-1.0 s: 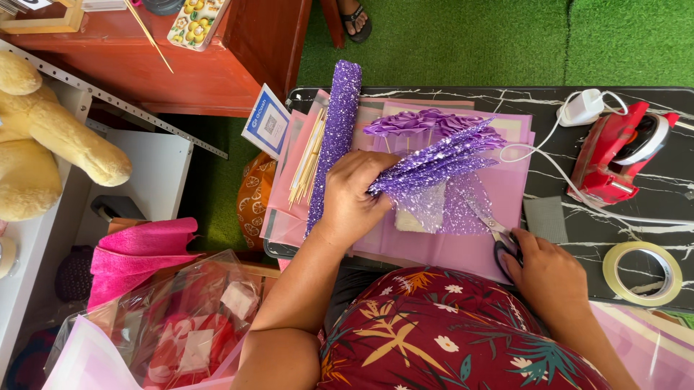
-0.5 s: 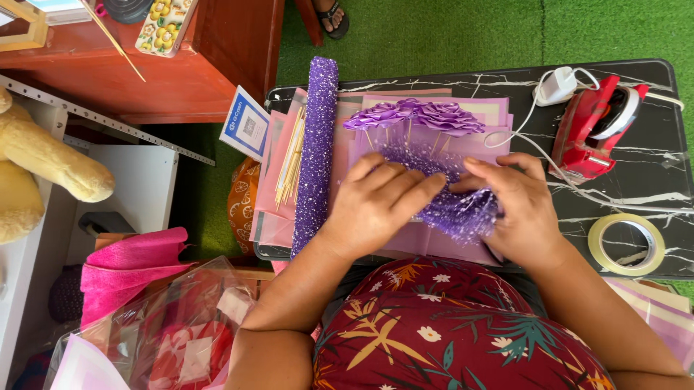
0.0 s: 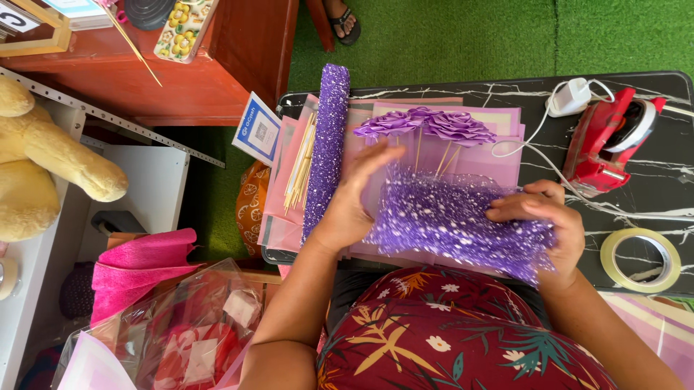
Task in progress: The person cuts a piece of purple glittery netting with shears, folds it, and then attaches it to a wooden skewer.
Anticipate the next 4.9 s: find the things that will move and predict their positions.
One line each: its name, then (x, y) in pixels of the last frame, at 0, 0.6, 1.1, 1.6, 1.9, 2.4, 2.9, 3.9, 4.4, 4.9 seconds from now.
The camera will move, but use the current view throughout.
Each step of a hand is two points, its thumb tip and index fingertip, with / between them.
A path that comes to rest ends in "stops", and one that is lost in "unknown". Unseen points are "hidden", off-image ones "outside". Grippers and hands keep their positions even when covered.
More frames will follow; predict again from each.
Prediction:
stack of purple glittery netting: (461, 222) (372, 167) (393, 204) (523, 227) (511, 217) (501, 210) (497, 207) (503, 205) (515, 207) (515, 207)
dark-handled shears: hidden (491, 211) (496, 225) outside (655, 179) (675, 183) stops
left hand: (413, 221)/(394, 151) (346, 183)/(337, 166) (358, 215)/(354, 193) (492, 210)/(504, 192) (486, 197)/(499, 158) (472, 262)/(494, 236) (480, 232)/(485, 227) (485, 208)/(498, 206) (464, 197)/(489, 183) (450, 194)/(468, 181)
right hand: (497, 236)/(518, 206) (488, 248)/(496, 218) (489, 241)/(501, 226) (683, 211)/outside (646, 193)/(659, 168) (505, 268)/(507, 230) (494, 235)/(497, 222) (508, 242)/(504, 232) (532, 250)/(541, 241) (520, 253)/(523, 244)

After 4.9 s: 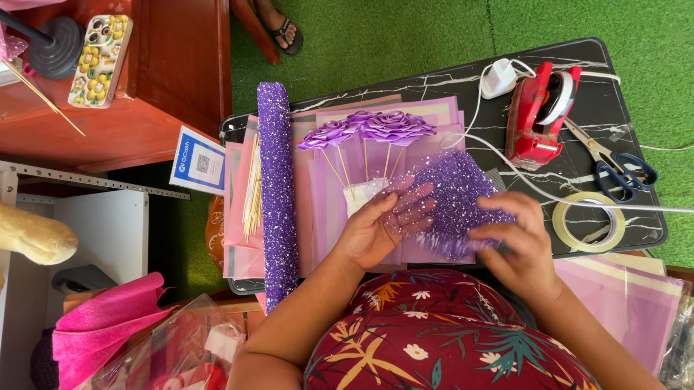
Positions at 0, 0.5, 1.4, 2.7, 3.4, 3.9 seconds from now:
single purple netting piece: (432, 214) (428, 224) (435, 222) (444, 228) (415, 203) (395, 206)
wooden skewer: hidden hidden hidden hidden (420, 198) (440, 197)
left hand: (395, 197)/(411, 181) (396, 222)/(406, 196) (422, 231)/(421, 207) (249, 197)/(248, 202) (394, 238)/(393, 231) (398, 222)/(401, 215)
right hand: (470, 243)/(471, 235) (466, 218)/(479, 213) (437, 241)/(437, 212) (446, 235)/(447, 228) (424, 217)/(423, 200) (440, 205)/(431, 180)

